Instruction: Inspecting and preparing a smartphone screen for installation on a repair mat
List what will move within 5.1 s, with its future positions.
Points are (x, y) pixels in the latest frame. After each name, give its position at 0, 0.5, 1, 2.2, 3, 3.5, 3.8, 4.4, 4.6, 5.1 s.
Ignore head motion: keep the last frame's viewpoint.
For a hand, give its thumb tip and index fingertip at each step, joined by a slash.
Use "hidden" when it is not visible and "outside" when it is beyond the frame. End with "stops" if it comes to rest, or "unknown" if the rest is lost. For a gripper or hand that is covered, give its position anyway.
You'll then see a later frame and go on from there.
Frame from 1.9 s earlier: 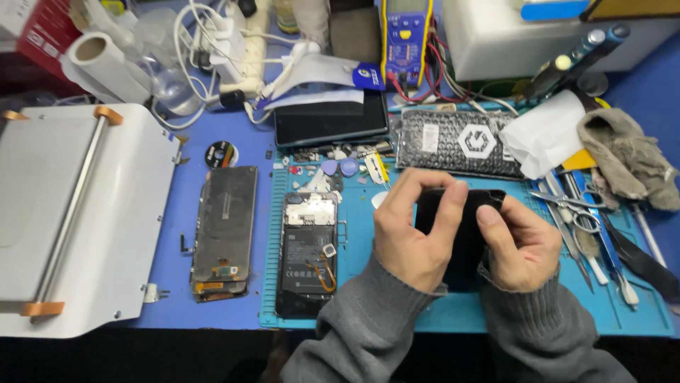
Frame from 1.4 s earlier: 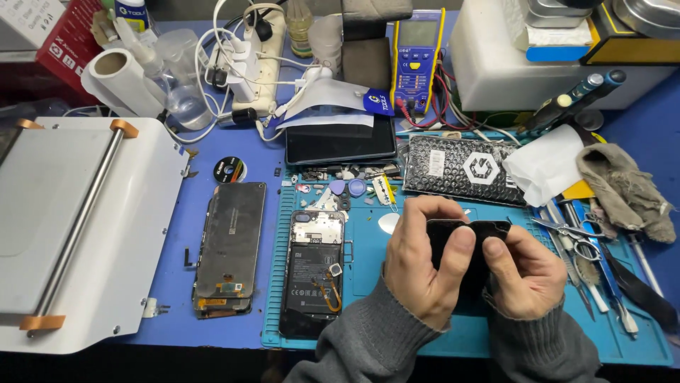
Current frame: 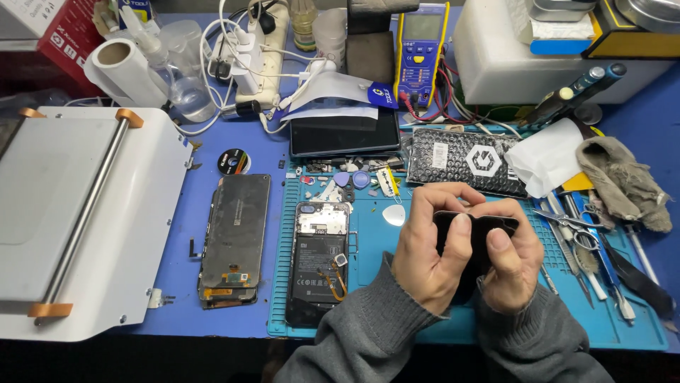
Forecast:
left hand: (462, 218)/(459, 211) (463, 222)/(462, 211) (456, 218)/(462, 204) (467, 211)/(465, 209) (455, 212)/(459, 199) (442, 209)/(444, 210) (446, 212)/(443, 207) (441, 209)/(446, 207) (443, 213)/(450, 207) (449, 210)/(452, 209)
right hand: (494, 234)/(473, 216) (494, 234)/(472, 218) (528, 226)/(472, 212) (526, 232)/(475, 217) (486, 209)/(480, 204) (472, 202)/(476, 206) (467, 209)/(472, 202) stops

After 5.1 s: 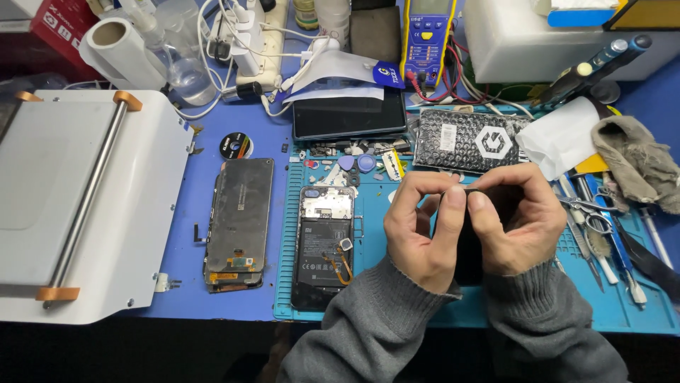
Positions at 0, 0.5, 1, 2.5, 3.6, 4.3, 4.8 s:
left hand: (455, 192)/(458, 191) (448, 198)/(464, 193) (437, 198)/(459, 193) (436, 194)/(458, 194) (438, 195)/(459, 194) (474, 186)/(467, 185) (457, 191)/(449, 165)
right hand: (476, 192)/(481, 186) (483, 190)/(484, 187) (479, 195)/(481, 187) (484, 195)/(481, 187) (483, 197)/(483, 186) (505, 205)/(480, 183) (482, 197)/(481, 182)

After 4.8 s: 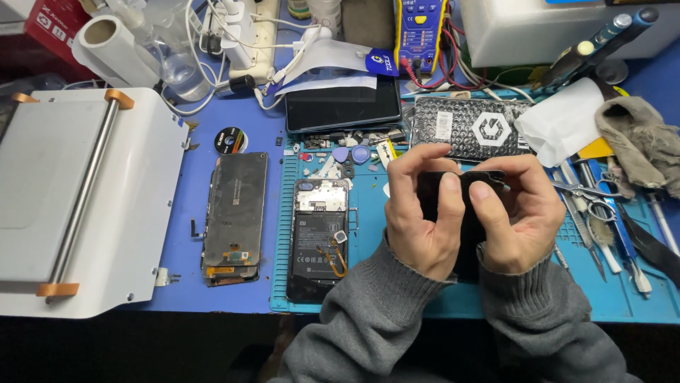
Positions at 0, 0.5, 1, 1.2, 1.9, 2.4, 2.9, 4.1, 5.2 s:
black smartphone screen: (465, 222) (469, 223) (473, 224) (472, 224) (474, 224) (488, 236) (485, 233) (481, 233) (479, 234)
left hand: (452, 180)/(444, 153) (447, 180)/(437, 149) (454, 180)/(454, 151) (450, 182)/(447, 148) (465, 181)/(458, 154) (480, 197)/(475, 194) (485, 184)/(475, 190) (477, 190)/(476, 192) (473, 189)/(475, 191)
right hand: (480, 186)/(480, 171) (497, 192)/(477, 172) (502, 195)/(479, 172) (503, 197)/(479, 173) (512, 200)/(505, 173) (498, 200)/(498, 182) (498, 197)/(498, 179) (498, 197)/(503, 181) (497, 198)/(504, 181)

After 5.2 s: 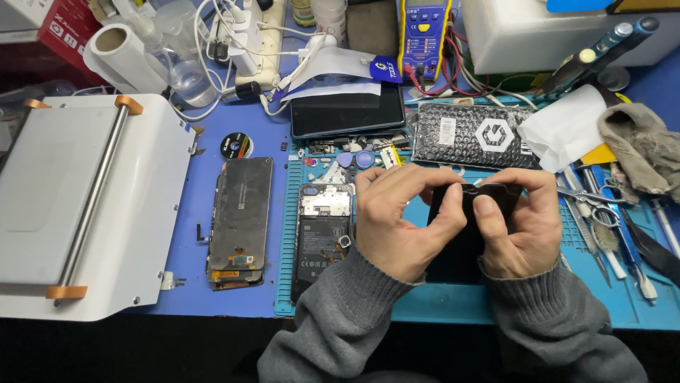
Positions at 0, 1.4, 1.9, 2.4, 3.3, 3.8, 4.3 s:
left hand: (460, 189)/(462, 190) (465, 185)/(464, 188) (459, 183)/(461, 185) (469, 183)/(465, 188) (463, 184)/(462, 187) (446, 189)/(460, 187) (457, 184)/(466, 185)

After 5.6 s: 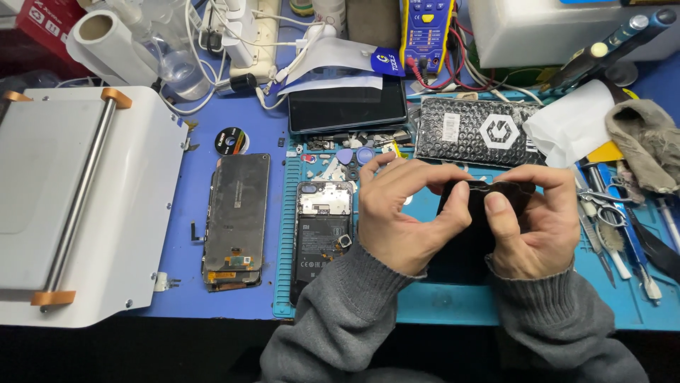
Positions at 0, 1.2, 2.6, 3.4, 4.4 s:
left hand: (465, 185)/(468, 188) (483, 186)/(472, 189) (472, 179)/(469, 185) (465, 190)/(472, 187) (468, 193)/(478, 189)

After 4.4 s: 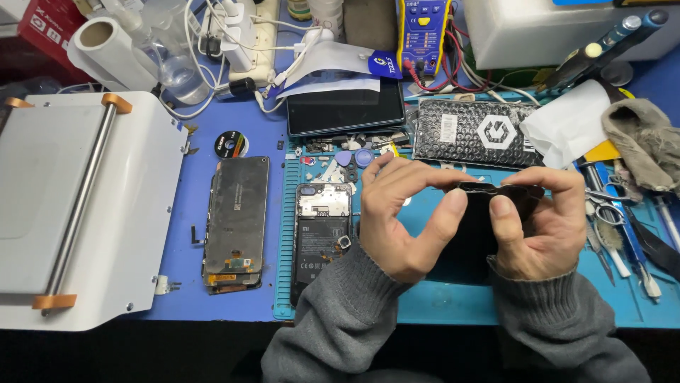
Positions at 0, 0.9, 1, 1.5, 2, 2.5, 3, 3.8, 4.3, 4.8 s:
left hand: (463, 195)/(473, 190) (459, 192)/(473, 186) (464, 191)/(469, 191) (465, 191)/(462, 191) (473, 194)/(474, 189) (468, 187)/(465, 189) (439, 184)/(466, 178) (458, 187)/(457, 194) (456, 187)/(456, 196) (458, 186)/(452, 198)

